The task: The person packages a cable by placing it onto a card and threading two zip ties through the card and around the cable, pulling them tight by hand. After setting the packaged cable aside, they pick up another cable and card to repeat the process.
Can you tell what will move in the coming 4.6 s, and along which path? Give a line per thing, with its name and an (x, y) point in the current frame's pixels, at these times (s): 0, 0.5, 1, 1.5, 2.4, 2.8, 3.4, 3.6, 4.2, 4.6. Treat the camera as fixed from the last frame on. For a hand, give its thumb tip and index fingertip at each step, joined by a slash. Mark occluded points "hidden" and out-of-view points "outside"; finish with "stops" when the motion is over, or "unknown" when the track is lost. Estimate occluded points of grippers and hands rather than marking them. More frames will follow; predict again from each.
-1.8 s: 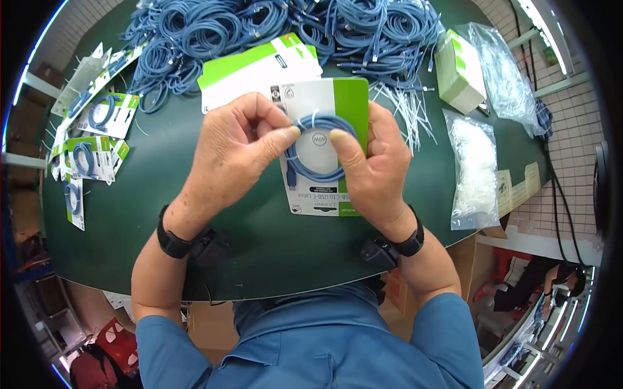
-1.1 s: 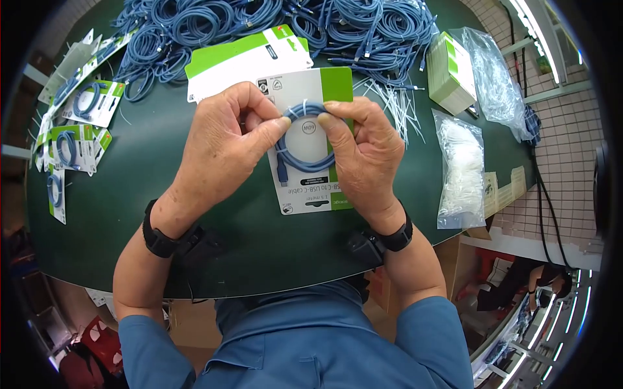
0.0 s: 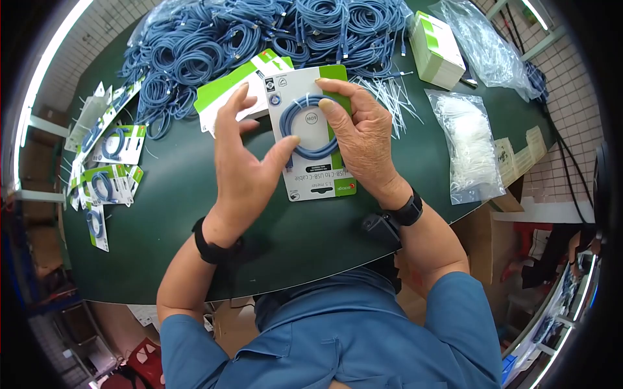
green-white card with blue cable tied on: (312, 131) (312, 132) (321, 123) (294, 151) (269, 89) (280, 109) (298, 121) (298, 125) (286, 116) (292, 132)
left hand: (288, 126)/(270, 101) (314, 162)/(332, 146) (291, 136)/(268, 101) (282, 160)/(281, 127) (237, 107)/(193, 74) (263, 125)/(266, 118) (294, 148)/(291, 121) (294, 151)/(293, 125) (275, 132)/(278, 115) (276, 127)/(287, 121)
right hand: (321, 105)/(317, 84) (322, 105)/(318, 92) (333, 94)/(331, 80) (337, 86)/(347, 54) (318, 107)/(301, 108) (321, 101)/(324, 82) (316, 128)/(314, 112) (314, 128)/(309, 112) (312, 109)/(324, 84) (298, 127)/(290, 116)

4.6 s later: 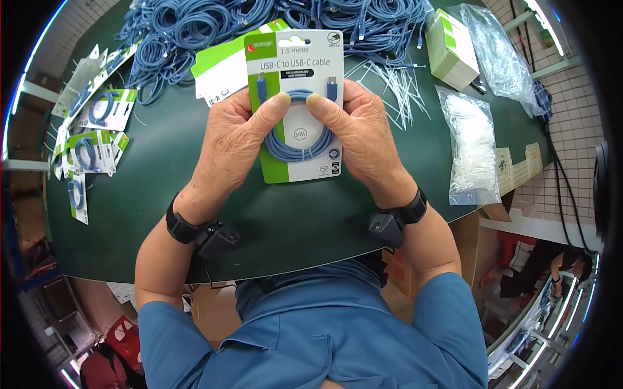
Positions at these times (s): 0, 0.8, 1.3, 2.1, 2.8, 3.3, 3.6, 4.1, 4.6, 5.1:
green-white card with blue cable tied on: (297, 107) (315, 88) (228, 60) (74, 144) stops
coiled blue USB cable: hidden hidden hidden hidden (160, 33) (251, 43) (291, 78) (337, 49) (298, 79) (328, 41)
left hand: (284, 97)/(295, 93) (305, 130)/(308, 123) (209, 102)/(221, 96) (120, 86)/(129, 76) (178, 24)/(169, 18) (229, 43)/(232, 21) (270, 77)/(267, 43) (272, 74)/(254, 47) (292, 82)/(303, 73) (300, 54)/(301, 27)
right hand: (308, 100)/(299, 89) (340, 78)/(325, 70) (350, 70)/(333, 72) (308, 102)/(296, 113) (305, 106)/(294, 117) (294, 117)/(284, 109) (322, 94)/(307, 79) (373, 62)/(350, 51) (333, 77)/(322, 66) (355, 60)/(327, 51)

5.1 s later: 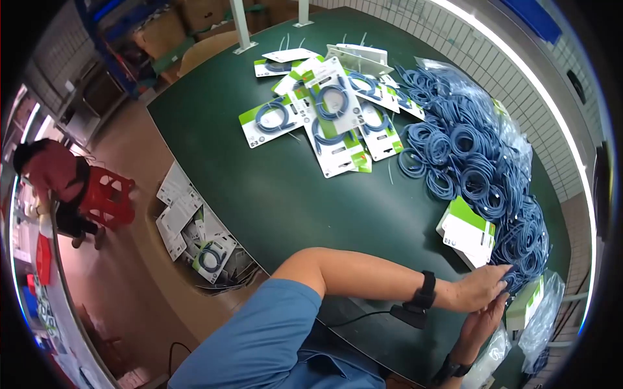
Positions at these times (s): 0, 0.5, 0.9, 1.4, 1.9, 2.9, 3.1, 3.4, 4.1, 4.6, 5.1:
coiled blue USB cable: (509, 282) (514, 276) (518, 271) (499, 281) (494, 280) (492, 275) (505, 277) (507, 290) (511, 286) (490, 284) (485, 284)
left hand: (504, 283)/(511, 268) (516, 283)/(528, 253) (513, 270)/(517, 262) (503, 265)/(508, 263) (496, 274)/(500, 267) (493, 277)/(498, 261) (489, 289)/(511, 268) (479, 307)/(509, 300) (479, 315)/(502, 301) (494, 258)/(498, 262) (493, 254)/(495, 260)
right hand: (505, 295)/(500, 279) (509, 300)/(512, 285) (518, 286)/(515, 269) (515, 292)/(503, 275) (500, 292)/(494, 277) (493, 291)/(487, 277) (496, 299)/(500, 281) (499, 312)/(516, 295) (513, 301)/(515, 285) (499, 294)/(499, 276) (501, 295)/(500, 275)

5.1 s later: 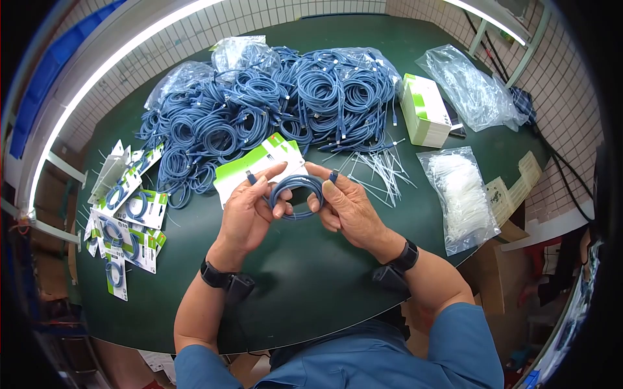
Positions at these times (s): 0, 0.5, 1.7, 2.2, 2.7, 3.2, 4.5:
coiled blue USB cable: (297, 197) (298, 205) (305, 227) (298, 223) (293, 211) (294, 210) (308, 198)
left hand: (260, 176)/(284, 167) (278, 188)/(291, 170) (304, 220)/(310, 205) (300, 212)/(307, 195) (289, 208)/(294, 182) (292, 200)/(285, 171) (325, 224)/(327, 212)
right hand: (326, 181)/(306, 166) (313, 191)/(300, 196) (303, 224)/(319, 236) (303, 224)/(312, 239) (303, 212)/(304, 225) (305, 211)/(308, 227) (326, 191)/(317, 173)

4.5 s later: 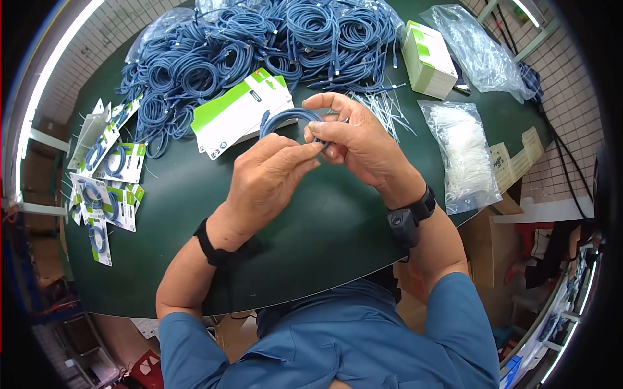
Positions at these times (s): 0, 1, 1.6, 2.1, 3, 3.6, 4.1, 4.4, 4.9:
coiled blue USB cable: (293, 132) (302, 151) (298, 140) (314, 107) (277, 138) (272, 143) (267, 152) (276, 140) (273, 146)
green-white packaging card: (237, 114) (237, 114) (237, 114) (242, 108) (281, 174) (261, 184) (267, 164) (274, 150) (275, 155)
left hand: (312, 163)/(314, 147) (297, 186)/(311, 178) (284, 181)/(296, 174) (247, 143)/(231, 93) (267, 185)/(272, 176) (267, 192)/(282, 188) (264, 185)/(277, 171) (276, 174)/(287, 160) (269, 145)/(275, 142)
right hand: (315, 124)/(304, 106) (325, 187)/(315, 161) (314, 175)/(311, 152) (320, 134)/(321, 114) (291, 160)/(288, 144) (283, 166)/(282, 152) (288, 180)/(281, 166) (291, 173)/(286, 156) (286, 182)/(278, 163)

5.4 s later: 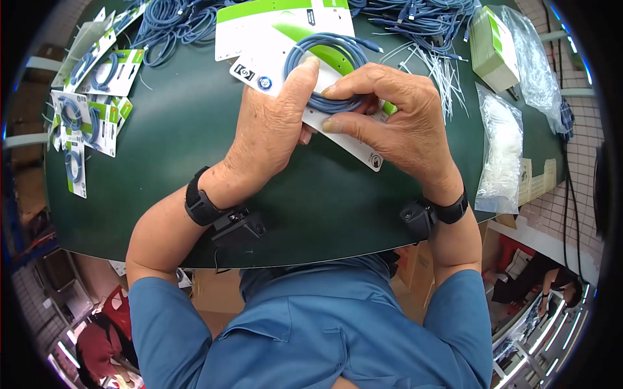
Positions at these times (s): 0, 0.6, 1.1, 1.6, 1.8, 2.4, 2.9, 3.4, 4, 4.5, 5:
coiled blue USB cable: (326, 73) (322, 64) (284, 37) (294, 43) (309, 81) (395, 195) (448, 226) (450, 229) (447, 224) (348, 94) (303, 43)
green-white packaging card: (316, 92) (323, 65) (297, 47) (310, 50) (315, 72) (390, 173) (390, 215) (385, 218) (383, 221) (327, 53) (300, 35)
white zip tie: hidden hidden (412, 78) (421, 56) (431, 41) (416, 45) (480, 113) (454, 138) (392, 166) (311, 134) (300, 114)
left hand: (320, 63)/(324, 61) (307, 61)/(310, 52) (271, 36)/(271, 33) (282, 42)/(275, 38) (288, 71)/(276, 59) (347, 168)/(377, 137) (330, 201)/(375, 186) (342, 201)/(380, 187) (348, 198)/(379, 182) (329, 101)/(329, 70) (288, 41)/(279, 25)
right hand: (330, 127)/(328, 94) (336, 106)/(339, 85) (411, 78)/(419, 78) (421, 56)/(425, 53) (437, 46)/(436, 40) (425, 52)/(421, 47) (469, 111)/(471, 99) (426, 153)/(429, 131) (384, 179)/(383, 163) (476, 62)/(486, 45) (318, 116)/(302, 107)

